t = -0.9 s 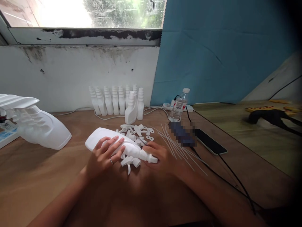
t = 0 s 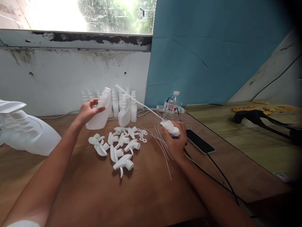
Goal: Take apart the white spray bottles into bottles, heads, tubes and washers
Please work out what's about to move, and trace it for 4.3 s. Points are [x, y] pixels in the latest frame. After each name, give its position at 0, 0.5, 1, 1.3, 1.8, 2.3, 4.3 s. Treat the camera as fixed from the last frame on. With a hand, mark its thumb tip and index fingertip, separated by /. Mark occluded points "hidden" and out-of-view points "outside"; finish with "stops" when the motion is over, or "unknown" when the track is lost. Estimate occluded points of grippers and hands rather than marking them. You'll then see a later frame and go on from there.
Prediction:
clear-handled screwdriver: hidden hidden hidden [143, 135] [135, 149] hidden [157, 166]
white plastic bottle: [100, 112] [114, 112] stops
white trigger spray head: [170, 129] [167, 129] [156, 133] [136, 149] [111, 141] [129, 170] [130, 166]
thin white dip tube: [139, 103] [143, 102] [135, 104] [103, 118] [72, 104] [139, 131] hidden
left hand: [104, 109]/[100, 101] [117, 110]/[111, 105] [126, 134]/[128, 135] [135, 158]/[135, 142] [117, 141]/[120, 135] [140, 175]/[141, 168] [141, 172]/[140, 165]
right hand: [163, 127]/[167, 123] [160, 128]/[163, 125] [153, 136]/[152, 131] [134, 158]/[134, 141] [131, 189]/[126, 152] [145, 152]/[138, 150] [149, 166]/[147, 169]

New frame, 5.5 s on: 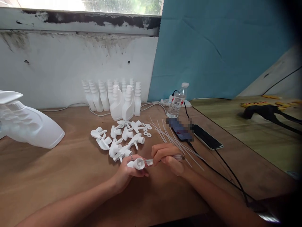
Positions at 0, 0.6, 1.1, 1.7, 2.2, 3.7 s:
clear-handled screwdriver: [166, 158] [166, 161] [160, 158] [151, 159] [150, 158] [164, 137]
white trigger spray head: [138, 164] [138, 165] [143, 175] [141, 174] [141, 174] [148, 182]
left hand: [144, 176]/[145, 165] [143, 176]/[144, 168] [144, 191]/[148, 182] [137, 188]/[147, 181] [134, 181]/[146, 178] [155, 198]/[158, 181]
right hand: [160, 155]/[155, 168] [156, 157]/[152, 167] [159, 156]/[154, 163] [152, 150]/[153, 156] [149, 150]/[149, 155] [155, 134]/[153, 133]

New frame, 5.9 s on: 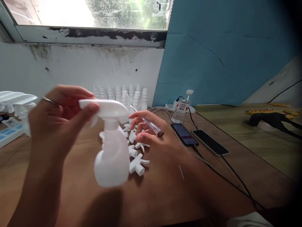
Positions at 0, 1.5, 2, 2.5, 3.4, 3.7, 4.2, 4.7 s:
clear-handled screwdriver: [148, 124] [282, 73] outside [216, 122] [157, 149] [158, 149] [190, 124] [178, 132]
white plastic bottle: hidden [102, 145] [111, 109] [113, 109] stops
white trigger spray head: hidden [254, 86] [276, 81] [192, 127] [135, 158] [136, 161] [145, 179] [147, 174]
thin white dip tube: hidden [169, 104] [178, 100] [186, 127] [198, 167] [190, 151] [209, 118] [188, 149]
right hand: [132, 139]/[131, 123] [231, 104]/[260, 85] [275, 90]/[293, 76] unknown

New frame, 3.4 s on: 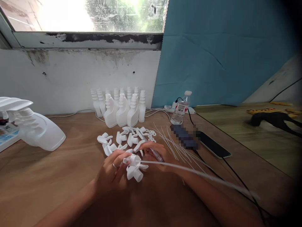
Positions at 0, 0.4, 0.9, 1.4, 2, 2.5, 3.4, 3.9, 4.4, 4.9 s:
clear-handled screwdriver: [155, 153] [156, 154] [188, 127] [177, 134] [164, 148] [168, 183] [153, 161] [149, 164] [160, 139] [168, 138]
white trigger spray head: [133, 163] [134, 166] [143, 186] [145, 181] [139, 182] [139, 180] [139, 185] [137, 180] stops
thin white dip tube: [198, 173] [190, 156] [208, 120] [189, 153] hidden hidden hidden hidden hidden hidden
small white washer: hidden hidden hidden [148, 178] [142, 181] [143, 179] [143, 184] [141, 181] [153, 141] [153, 141]
left hand: [125, 163]/[132, 155] [129, 165]/[128, 166] [136, 182]/[133, 181] [146, 189]/[139, 180] [141, 189]/[145, 177] [143, 185]/[147, 178] [146, 190]/[145, 187] [146, 188]/[146, 184] [146, 188]/[147, 180] [145, 189]/[146, 175]
right hand: [147, 157]/[141, 151] [147, 150]/[152, 163] [180, 122]/[181, 131] [175, 131]/[169, 126] [161, 148]/[159, 150] [154, 179]/[156, 185] [145, 157]/[149, 167] [143, 155]/[147, 162] [160, 134]/[162, 140] [161, 135]/[161, 136]

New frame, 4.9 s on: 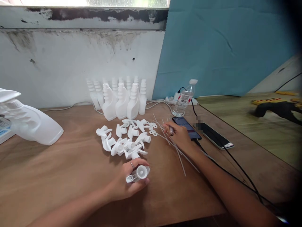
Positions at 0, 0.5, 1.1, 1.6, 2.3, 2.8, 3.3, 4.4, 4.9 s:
clear-handled screwdriver: [170, 130] [171, 129] [169, 130] [167, 131] [167, 131] [165, 133] [164, 133] hidden hidden
white trigger spray head: [139, 173] [115, 146] [99, 128] [96, 130] stops
white plastic bottle: [41, 127] [41, 127] [41, 127] [41, 127] [59, 127] [70, 127] [70, 127] [169, 196] [124, 157]
white trigger spray head: [9, 96] [9, 96] [9, 96] [9, 96] [33, 96] [47, 95] [45, 96] [224, 118] hidden
bunch of white spray bottles: [19, 120] [19, 120] [19, 120] [19, 120] [37, 118] [50, 117] [52, 119] stops
left hand: [147, 182]/[148, 168] [121, 146]/[120, 137] [99, 129]/[95, 121] unknown
right hand: [163, 127]/[163, 128] [167, 129]/[166, 127] [165, 129]/[164, 129] [163, 129]/[163, 130] [162, 130]/[161, 131] [161, 132]/[160, 133] [161, 132]/[160, 133] [227, 141]/[194, 132] unknown

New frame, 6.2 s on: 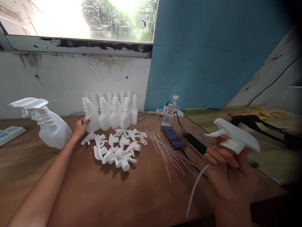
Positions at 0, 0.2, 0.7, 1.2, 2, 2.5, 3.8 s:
clear-handled screwdriver: [231, 153] [223, 152] [175, 155] [168, 152] [151, 161] [150, 188] [145, 163]
white trigger spray head: [235, 136] [223, 137] [158, 145] [130, 172] [121, 177] [123, 177] [121, 180]
thin white dip tube: [195, 187] [192, 184] [165, 200] [169, 196] [152, 160] [145, 145] [145, 145]
left hand: [90, 120]/[87, 117] [90, 121]/[87, 117] [114, 133]/[116, 127] [130, 172]/[129, 168] [121, 160]/[122, 166] [122, 162]/[122, 167] [123, 162]/[123, 168]
right hand: [243, 146]/[226, 139] [230, 145]/[212, 140] [166, 149]/[159, 156] [155, 148]/[150, 148] [145, 158]/[143, 163] [136, 181]/[139, 188] [139, 161]/[138, 166]

